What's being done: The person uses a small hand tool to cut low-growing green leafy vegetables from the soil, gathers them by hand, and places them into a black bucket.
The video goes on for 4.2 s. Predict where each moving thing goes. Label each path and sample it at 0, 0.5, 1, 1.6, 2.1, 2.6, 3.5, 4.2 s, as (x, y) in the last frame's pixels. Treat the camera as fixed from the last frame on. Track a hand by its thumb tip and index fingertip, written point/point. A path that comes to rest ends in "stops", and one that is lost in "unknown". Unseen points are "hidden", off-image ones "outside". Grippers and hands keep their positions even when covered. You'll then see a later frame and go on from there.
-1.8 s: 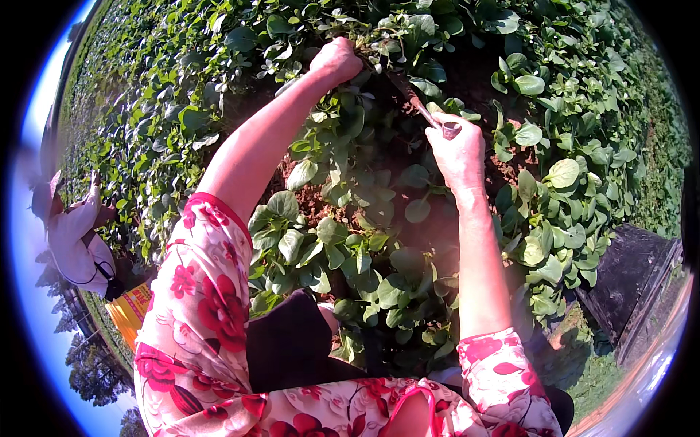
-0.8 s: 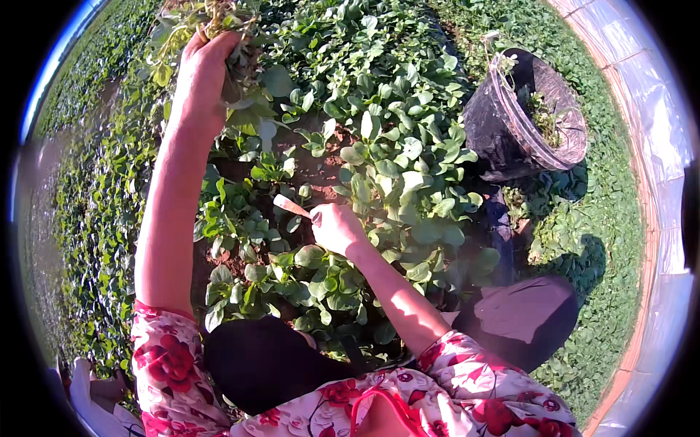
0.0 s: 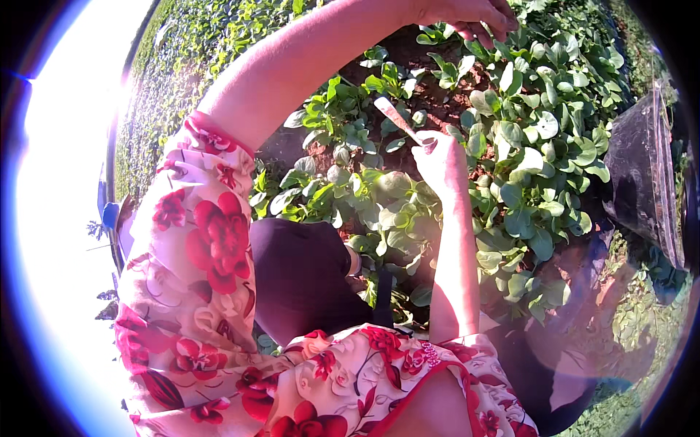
small metal hand weeding blade: (402, 122) (380, 115) (385, 100) (386, 127) (374, 104) (383, 103) (391, 112) (365, 110)
left hand: (510, 31)/(512, 36) (363, 132)/(366, 130) (366, 137)/(366, 134) (346, 99)/(347, 95) (353, 122)/(361, 108) (363, 91)/(357, 94) (351, 89)/(354, 80) (343, 104)/(343, 99)
right hand: (417, 148)/(421, 135) (396, 126)/(390, 118) (402, 111)/(399, 105) (397, 142)/(396, 130) (394, 117)/(390, 109) (400, 114)/(396, 108) (408, 130)/(407, 120) (375, 122)/(375, 120)

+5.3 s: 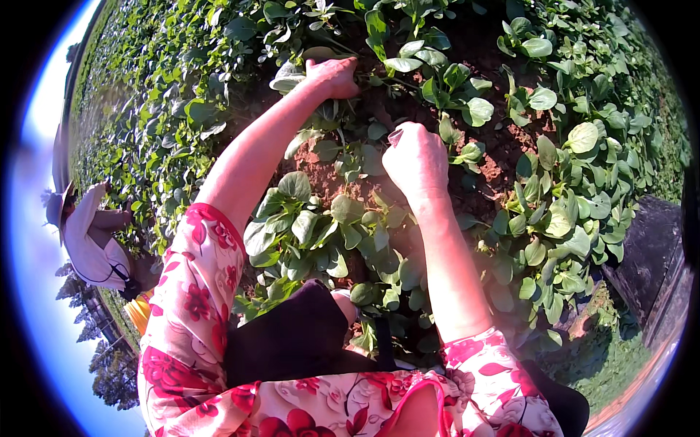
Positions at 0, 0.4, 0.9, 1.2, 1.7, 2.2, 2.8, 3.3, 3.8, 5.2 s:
small metal hand weeding blade: (390, 129) (392, 117) (384, 110) (395, 138) (386, 149) (388, 137) (373, 185) (361, 151) (385, 136) (371, 130)
handful of leafy green sprigs: hidden hidden hidden hidden hidden (352, 48) (379, 73) (323, 186) (319, 140) (320, 153)
left hand: (353, 90)/(357, 71) (360, 87)/(362, 84) (350, 78)/(353, 71) (349, 77)/(352, 67) (350, 103)/(357, 91) (343, 66)/(340, 55) (368, 85)/(358, 78) (301, 196)/(310, 186) (334, 152)/(333, 146) (339, 177)/(337, 170)
right hand: (401, 143)/(398, 136) (390, 130)/(389, 127) (387, 117)/(385, 112) (400, 155)/(399, 151) (388, 170)/(388, 157) (397, 160)/(397, 154) (380, 194)/(381, 187) (378, 178)/(377, 172) (412, 166)/(405, 151) (368, 136)/(370, 134)

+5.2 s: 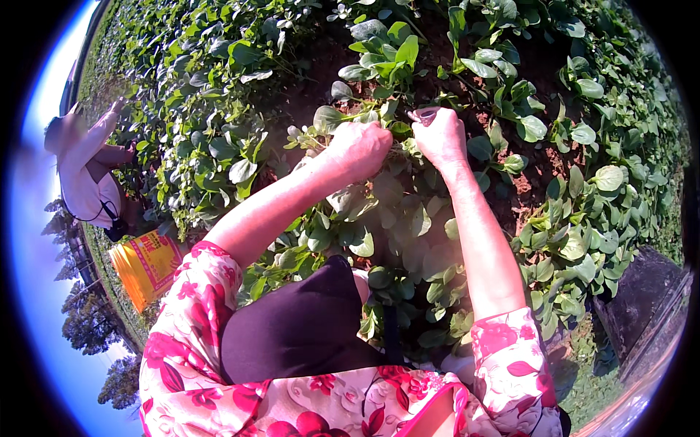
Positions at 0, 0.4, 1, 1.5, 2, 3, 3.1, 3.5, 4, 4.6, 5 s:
small metal hand weeding blade: (422, 116) (427, 108) (432, 118) (410, 108) (440, 115) (466, 148) (452, 132) (462, 124) (465, 143) (449, 148) (462, 146)
handful of leafy green sprigs: (361, 126) (343, 83) (388, 71) (393, 78) (359, 62) (401, 78) (408, 80) (422, 84) (420, 86) (418, 71) (379, 52)
left hand: (376, 155)/(375, 148) (320, 88)/(325, 81) (384, 86)/(388, 75) (396, 95)/(393, 80) (372, 70)/(373, 76) (404, 106)/(403, 94) (408, 106)/(402, 103) (410, 107)/(405, 99) (417, 103)/(420, 90) (423, 101)/(427, 84) (389, 76)/(394, 74)
right hand: (418, 121)/(419, 119) (436, 117)/(434, 109) (450, 139)/(446, 131) (423, 123)/(419, 118) (469, 136)/(468, 124) (472, 152)/(467, 143) (470, 148)/(465, 138) (488, 147)/(487, 134) (485, 164)/(489, 154) (454, 156)/(453, 148) (480, 168)/(478, 160)

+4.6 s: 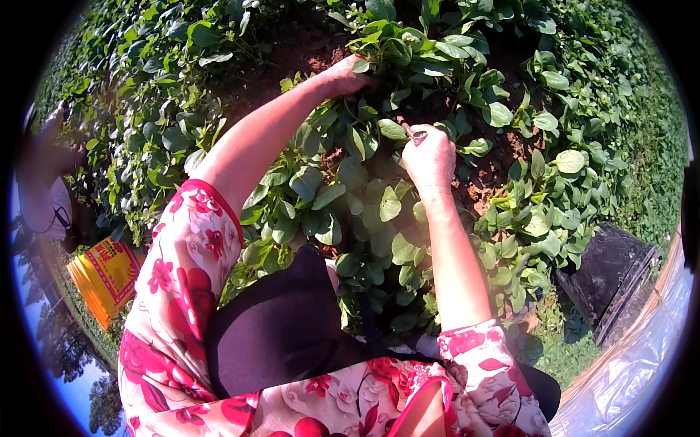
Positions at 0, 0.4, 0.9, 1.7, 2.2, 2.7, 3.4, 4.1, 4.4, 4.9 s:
small metal hand weeding blade: (409, 131) (425, 129) (414, 160) (408, 170) (405, 169) (404, 131) (408, 131) (386, 149) (378, 143) (384, 162)
handful of leafy green sprigs: (377, 55) (339, 35) (379, 73) (353, 46) (336, 97) (332, 110) (354, 89) (343, 85) (344, 86) (329, 90)
left hand: (382, 85)/(386, 68) (348, 59)/(353, 58) (376, 100)/(372, 83) (359, 76)/(360, 69) (339, 123)/(337, 113) (354, 145)/(350, 136) (365, 115)/(357, 102) (343, 112)/(341, 104) (346, 113)/(337, 103) (344, 108)/(334, 104)
right hand: (415, 138)/(413, 131) (443, 150)/(441, 142) (424, 171)/(422, 162) (423, 187)/(419, 179) (411, 192)/(410, 177) (425, 160)/(425, 148) (426, 162)/(430, 149) (396, 175)/(397, 165) (385, 163)/(385, 156) (396, 183)/(392, 169)

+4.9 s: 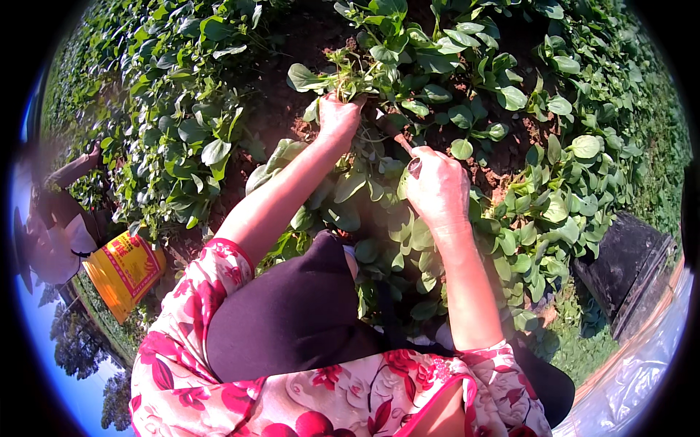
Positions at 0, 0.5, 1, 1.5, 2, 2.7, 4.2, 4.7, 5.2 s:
small metal hand weeding blade: (407, 147) (400, 112) (456, 117) (459, 99) (453, 93) (452, 102) (409, 57) stops
handful of leafy green sprigs: (350, 79) (341, 60) (418, 56) (393, 24) (399, 31) (402, 35) (375, 6) (403, 18) (416, 29)
left hand: (365, 96)/(355, 93) (359, 79)/(361, 80) (420, 92)/(404, 88) (388, 47)/(385, 50) (403, 57)/(398, 55) (405, 56)/(406, 57) (376, 33)/(371, 24) (397, 37)/(389, 32) (396, 39)/(396, 37)
right hand: (419, 168)/(415, 154) (430, 135)/(424, 123) (466, 126)/(463, 119) (474, 116)/(471, 111) (471, 110)/(467, 103) (473, 123)/(471, 116) (424, 68)/(424, 65) (408, 61)/(408, 62) (410, 71)/(408, 68)

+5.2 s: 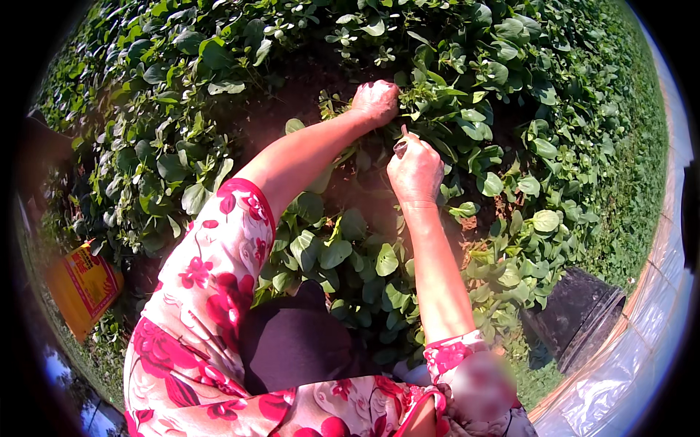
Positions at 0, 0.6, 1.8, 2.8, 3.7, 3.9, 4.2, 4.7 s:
small metal hand weeding blade: (404, 138) (416, 132) (422, 123) (376, 89) (394, 102) (378, 64) (373, 98) (379, 93)
handful of leafy green sprigs: (413, 96) (385, 64) (367, 41) (330, 46) (308, 55) (307, 60) (309, 66) (342, 27)
left hand: (391, 103)/(391, 100) (380, 80)/(378, 80) (379, 70)/(374, 55) (355, 58)/(357, 42) (333, 50)/(322, 42) (321, 46)/(319, 42) (335, 66)/(330, 50) (349, 45)/(346, 36)
right hand: (404, 148)/(402, 144) (418, 147)/(416, 143) (418, 127)/(419, 118) (381, 94)/(380, 88) (390, 101)/(389, 96) (381, 75)/(377, 70) (384, 109)/(382, 99) (388, 112)/(387, 107)

